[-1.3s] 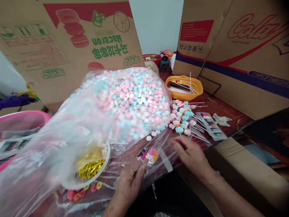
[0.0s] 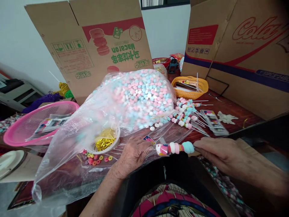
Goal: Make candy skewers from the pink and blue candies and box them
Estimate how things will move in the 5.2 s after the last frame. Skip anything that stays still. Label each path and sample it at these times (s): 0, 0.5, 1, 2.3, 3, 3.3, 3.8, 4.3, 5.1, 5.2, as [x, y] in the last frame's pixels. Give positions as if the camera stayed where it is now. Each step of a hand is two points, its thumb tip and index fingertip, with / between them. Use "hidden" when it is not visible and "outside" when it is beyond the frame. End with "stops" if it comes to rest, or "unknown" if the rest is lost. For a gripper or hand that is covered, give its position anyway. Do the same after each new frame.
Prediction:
clear printed candy wrapper: [157, 149] [143, 147] [150, 151] [145, 154] [149, 155] [149, 154] [151, 156] [147, 150] [147, 162] [147, 159]
candy skewer with blue end: hidden [159, 144] [164, 149] [158, 152] [159, 153] [158, 156] [152, 155] [148, 150] [147, 161] [147, 158]
left hand: [151, 149]/[155, 147] [140, 149]/[140, 151] [158, 162]/[153, 142] [147, 166]/[147, 155] [145, 154]/[146, 150] [148, 152]/[145, 150] [159, 164]/[154, 156] [151, 167]/[151, 145] [154, 176]/[151, 169] [155, 171]/[153, 165]

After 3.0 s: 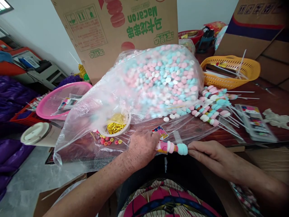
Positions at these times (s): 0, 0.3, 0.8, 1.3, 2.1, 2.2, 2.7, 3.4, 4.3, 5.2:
clear printed candy wrapper: [159, 146] [159, 145] [161, 148] [157, 141] [156, 154] [157, 150] [156, 152] [157, 149] [163, 150] [161, 150]
candy skewer with blue end: [172, 148] [170, 150] [162, 147] [159, 141] [157, 153] [157, 150] [158, 152] [159, 149] [165, 149] [162, 151]
left hand: [155, 144]/[156, 141] [159, 144]/[156, 140] [169, 158]/[165, 148] [160, 160]/[162, 137] [163, 171]/[160, 162] [165, 165]/[162, 157] [157, 160]/[156, 154] [163, 155]/[154, 146] [172, 158]/[165, 141] [163, 155]/[159, 151]
right hand: [189, 151]/[192, 160] [196, 155]/[194, 162] [187, 150]/[184, 152] [184, 140]/[185, 148] [182, 148]/[181, 155] [178, 149]/[178, 156] [185, 148]/[186, 154] [189, 150]/[189, 156] [191, 151]/[194, 160] [186, 152]/[188, 161]

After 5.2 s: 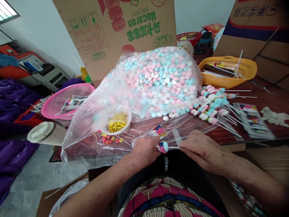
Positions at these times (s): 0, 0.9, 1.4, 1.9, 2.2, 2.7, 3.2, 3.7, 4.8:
clear printed candy wrapper: [161, 147] [157, 144] [162, 148] [162, 150] [157, 156] [157, 145] [157, 158] [149, 170] [122, 159]
candy skewer with blue end: [161, 147] [159, 144] [160, 148] [160, 150] [155, 158] [157, 147] [156, 159] [149, 170] [122, 159]
left hand: [162, 151]/[158, 148] [155, 152]/[151, 149] [164, 157]/[156, 150] [169, 157]/[163, 153] [165, 147]/[166, 155] [161, 139]/[163, 146] [169, 156]/[166, 161] [165, 169]/[161, 172] [124, 157]/[127, 165]
right hand: [184, 147]/[186, 156] [190, 143]/[193, 151] [182, 148]/[187, 156] [176, 139]/[179, 146] [176, 136]/[182, 143] [171, 142]/[165, 133] [168, 142]/[173, 151] [166, 163]/[162, 163] [120, 127]/[120, 129]

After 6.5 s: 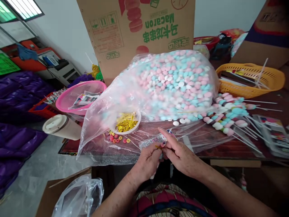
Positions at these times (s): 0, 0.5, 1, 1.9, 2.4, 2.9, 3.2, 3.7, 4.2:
clear printed candy wrapper: [159, 158] [166, 161] [164, 178] [163, 175] [165, 173] [165, 169] [161, 180] [165, 152] [167, 162]
candy skewer with blue end: [158, 160] [165, 163] [164, 179] [163, 176] [165, 174] [165, 170] [161, 180] [165, 153] [167, 163]
gold twist tie: [162, 146] [166, 147] [173, 162] [170, 152] [172, 150] [171, 146] [164, 161] [163, 149] [179, 144]
right hand: [163, 148]/[155, 129] [173, 150]/[180, 129] [173, 165]/[168, 171] [169, 152]/[172, 161] [174, 150]/[177, 158] [185, 147]/[180, 150] [180, 160]/[174, 161] [175, 148]/[172, 153] [186, 143]/[186, 150]

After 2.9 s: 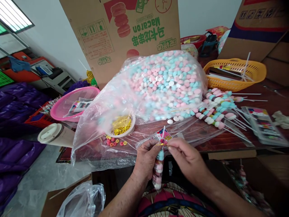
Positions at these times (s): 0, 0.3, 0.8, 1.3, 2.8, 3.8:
clear printed candy wrapper: [158, 168] [155, 178] [159, 151] [161, 161] [163, 174] [169, 138]
candy skewer with blue end: [158, 169] [155, 178] [159, 152] [161, 162] [163, 175] [169, 137]
gold twist tie: [163, 145] [157, 160] [158, 148] [170, 142] [166, 152] hidden
left hand: [163, 143]/[160, 147] [168, 153]/[166, 154] [168, 155]/[166, 156] [167, 142]/[168, 145] [171, 154]/[172, 155] [160, 138]/[167, 131]
right hand: [175, 145]/[172, 148] [172, 157]/[167, 159] [168, 146]/[166, 151] [176, 140]/[177, 147] [166, 156]/[170, 161] [166, 146]/[172, 159]

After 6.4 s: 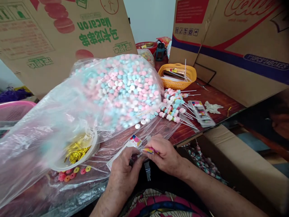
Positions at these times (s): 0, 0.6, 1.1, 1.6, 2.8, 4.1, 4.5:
candy skewer with pink ends: [170, 118] [170, 118] [170, 118] [171, 119] [147, 132] [139, 131] [145, 129]
left hand: [145, 157]/[144, 153] [147, 157]/[147, 157] [142, 154]/[142, 161] [125, 161]/[130, 158] [140, 160]/[141, 155] [140, 164]/[143, 158] [140, 161]/[134, 163]
right hand: [145, 152]/[147, 156] [155, 142]/[164, 152] [161, 130]/[168, 141] [183, 126]/[181, 126] [152, 154]/[155, 154] [147, 152]/[150, 153] [149, 151]/[152, 152]

